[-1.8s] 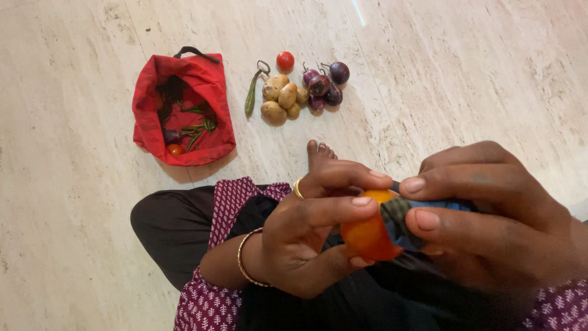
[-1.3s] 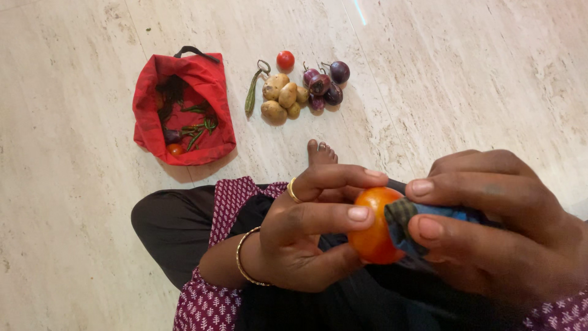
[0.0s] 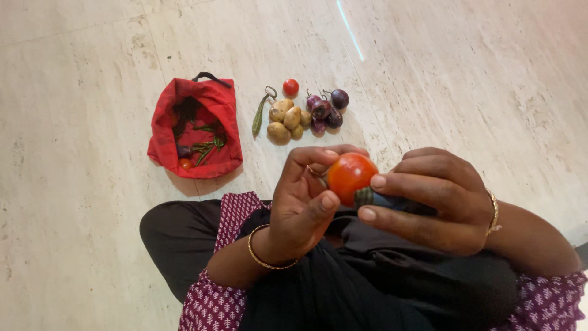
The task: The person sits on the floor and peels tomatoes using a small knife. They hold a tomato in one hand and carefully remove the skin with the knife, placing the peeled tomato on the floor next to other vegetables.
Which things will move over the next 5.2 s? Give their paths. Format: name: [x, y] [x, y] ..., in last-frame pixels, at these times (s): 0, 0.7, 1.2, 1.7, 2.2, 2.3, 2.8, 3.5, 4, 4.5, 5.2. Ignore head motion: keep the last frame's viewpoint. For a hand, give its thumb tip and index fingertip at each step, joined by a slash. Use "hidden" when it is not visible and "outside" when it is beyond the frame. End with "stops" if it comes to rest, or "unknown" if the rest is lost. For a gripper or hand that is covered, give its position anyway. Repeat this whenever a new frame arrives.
red-orange tomato: [352, 178] [346, 186] [332, 174] [342, 177] [344, 170] [350, 180] [355, 164] [344, 180] [344, 180] [343, 174] [344, 150]
small folded blue cloth: [388, 201] [381, 167] [367, 164] [376, 165] [378, 183] [385, 172] [388, 180] [388, 173] [393, 180] [386, 171] [366, 163]
left hand: [330, 199]/[329, 164] [334, 210]/[326, 165] [324, 198]/[320, 147] [335, 194]/[338, 146] [344, 195]/[339, 147] [354, 202]/[351, 152] [339, 175]/[359, 143] [311, 160]/[355, 161] [310, 162]/[352, 158] [315, 161]/[348, 151] [323, 149]/[345, 133]
right hand: [377, 206]/[367, 205] [370, 185]/[363, 173] [358, 190]/[343, 175] [365, 186]/[352, 173] [373, 197]/[356, 187] [374, 192]/[362, 181] [377, 195]/[369, 187] [385, 191]/[375, 175] [380, 200]/[371, 183] [375, 193]/[366, 176] [370, 184]/[355, 168]

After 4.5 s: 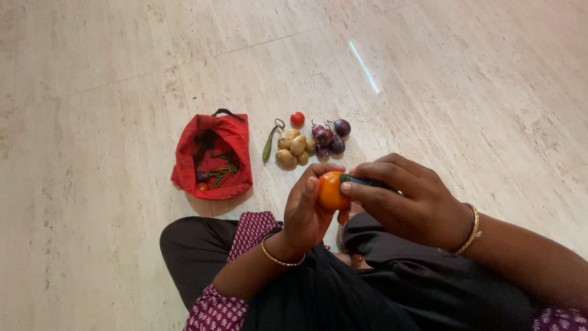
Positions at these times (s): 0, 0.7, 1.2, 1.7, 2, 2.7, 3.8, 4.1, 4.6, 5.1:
red-orange tomato: [334, 190] [336, 170] [329, 165] [326, 173] [335, 182] [329, 179] [344, 195] [337, 186] [342, 193] [344, 196]
small folded blue cloth: [364, 182] [348, 177] [357, 171] [356, 168] [355, 172] [353, 177] [363, 172] [356, 176] [365, 180] [369, 184]
left hand: [307, 178]/[338, 170] [316, 169]/[336, 156] [323, 178]/[317, 154] [316, 180]/[324, 150] [322, 191]/[332, 159] [320, 193]/[322, 158] [342, 210]/[345, 172] [335, 207]/[325, 182] [346, 215]/[331, 177] [357, 213]/[353, 209]
right hand: [358, 202]/[344, 185] [354, 196]/[338, 180] [355, 185]/[338, 176] [353, 187]/[342, 171] [354, 180]/[348, 162] [353, 184]/[345, 167] [354, 192]/[345, 179] [357, 183]/[351, 167] [355, 199]/[344, 186] [367, 192]/[357, 173]

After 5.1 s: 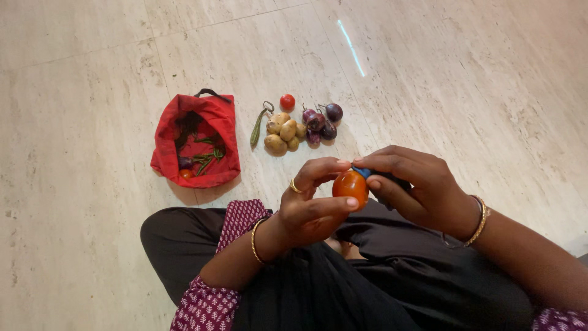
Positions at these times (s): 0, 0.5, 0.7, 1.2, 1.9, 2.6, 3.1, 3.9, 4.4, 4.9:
red-orange tomato: [350, 189] [352, 151] [329, 114] [311, 109] [303, 101] stops
small folded blue cloth: [371, 175] [382, 185] [388, 194] [415, 188] [418, 193] [392, 183] [382, 170] [365, 147] [329, 127] [316, 73]
yellow-orange tomato: [186, 173] [186, 173] [186, 173] [186, 173] [186, 173] hidden hidden [252, 146] [318, 134] [306, 59]
left hand: [358, 205]/[356, 202] [346, 170]/[349, 153] [324, 132]/[326, 111] [304, 114]/[306, 110] [283, 120]/[279, 110] [202, 169]/[202, 169] [209, 164]/[198, 159] [237, 142]/[248, 136] [312, 148]/[311, 123] [283, 92]/[286, 62]
right hand: [369, 183]/[359, 163] [377, 198]/[364, 171] [387, 207]/[372, 186] [418, 210]/[402, 194] [431, 207]/[415, 191] [402, 205]/[382, 192] [373, 162]/[362, 160] [357, 154]/[347, 141] [323, 138]/[315, 106] [321, 93]/[302, 72]

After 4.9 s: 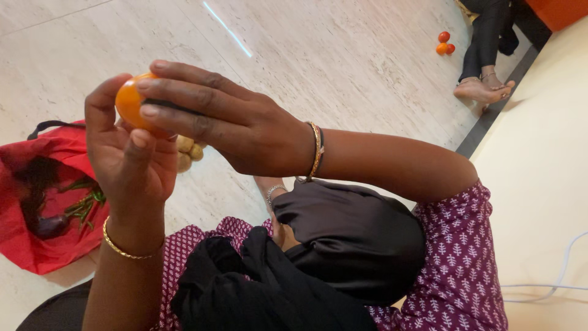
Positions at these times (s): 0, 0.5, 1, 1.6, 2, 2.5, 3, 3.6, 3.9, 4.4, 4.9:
small folded blue cloth: [173, 107] [186, 134] [198, 143] [203, 135] [206, 129] [219, 92] [192, 110] [186, 136] [194, 121] [192, 136] [195, 136]
yellow-orange tomato: [142, 104] [171, 128] [189, 137] [211, 142] [184, 127] [162, 115] [205, 132] [206, 135] [206, 136] hidden hidden
left hand: [138, 142]/[129, 96] [176, 160]/[158, 127] [199, 163]/[172, 138] [198, 161]/[185, 130] [201, 153]/[188, 126] [173, 119]/[156, 102] [178, 131]/[185, 115] [164, 144]/[178, 122] [190, 157]/[182, 131] [165, 154]/[168, 134] [165, 153]/[166, 132]
right hand: [191, 126]/[150, 114] [199, 149]/[168, 141] [211, 155]/[182, 144] [213, 141]/[186, 124] [218, 140]/[190, 130] [227, 97]/[208, 89] [200, 129]/[184, 113] [197, 147]/[170, 141] [206, 130]/[181, 110] [201, 190]/[169, 143] [207, 191]/[174, 143]

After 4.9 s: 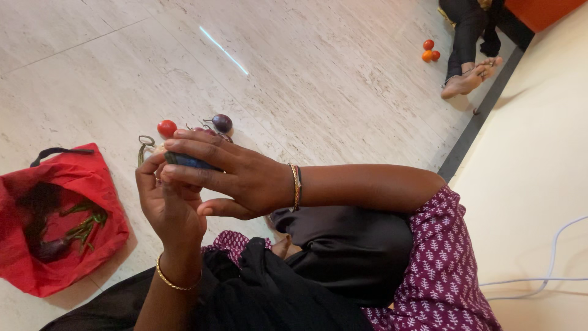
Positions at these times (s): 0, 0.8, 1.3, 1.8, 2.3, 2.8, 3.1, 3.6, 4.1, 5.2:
small folded blue cloth: [188, 161] [200, 141] [199, 153] [199, 165] [187, 165] [95, 266] [74, 312] [89, 262] [144, 140] [221, 122]
yellow-orange tomato: hidden [199, 162] [200, 168] [201, 174] [202, 181] [165, 211] [145, 228] [114, 253] [131, 149] [215, 132]
left hand: [161, 177]/[162, 156] [196, 174]/[179, 150] [189, 172]/[176, 142] [205, 183]/[184, 153] [201, 202]/[184, 169] [92, 271]/[104, 249] [71, 296]/[95, 264] [77, 269]/[94, 242] [132, 167]/[109, 153] [207, 199]/[199, 203]
right hand: [201, 213]/[168, 169] [205, 186]/[181, 150] [202, 205]/[174, 157] [204, 212]/[177, 169] [204, 212]/[170, 170] [136, 282]/[67, 292] [131, 315]/outside [119, 279]/[56, 284] [168, 168]/[131, 142] [213, 124]/[210, 115]

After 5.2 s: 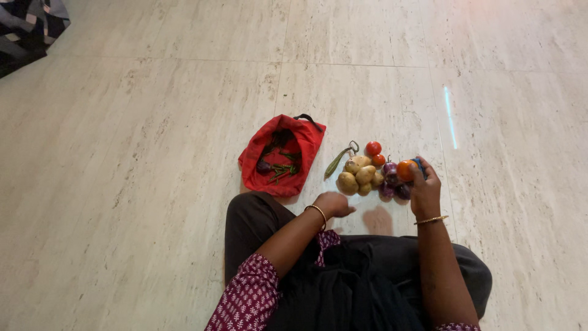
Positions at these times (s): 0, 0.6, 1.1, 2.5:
small folded blue cloth: [419, 166] [414, 168] [391, 171] [368, 165]
yellow-orange tomato: [407, 170] [402, 172] [379, 175] [357, 172]
left hand: [356, 208]/[348, 205] [366, 234]/[351, 232] [370, 177]/[371, 170] [352, 172]/[353, 165]
right hand: [413, 164]/[414, 156] [406, 166]/[412, 156] [380, 173]/[386, 160] [369, 172]/[370, 160]

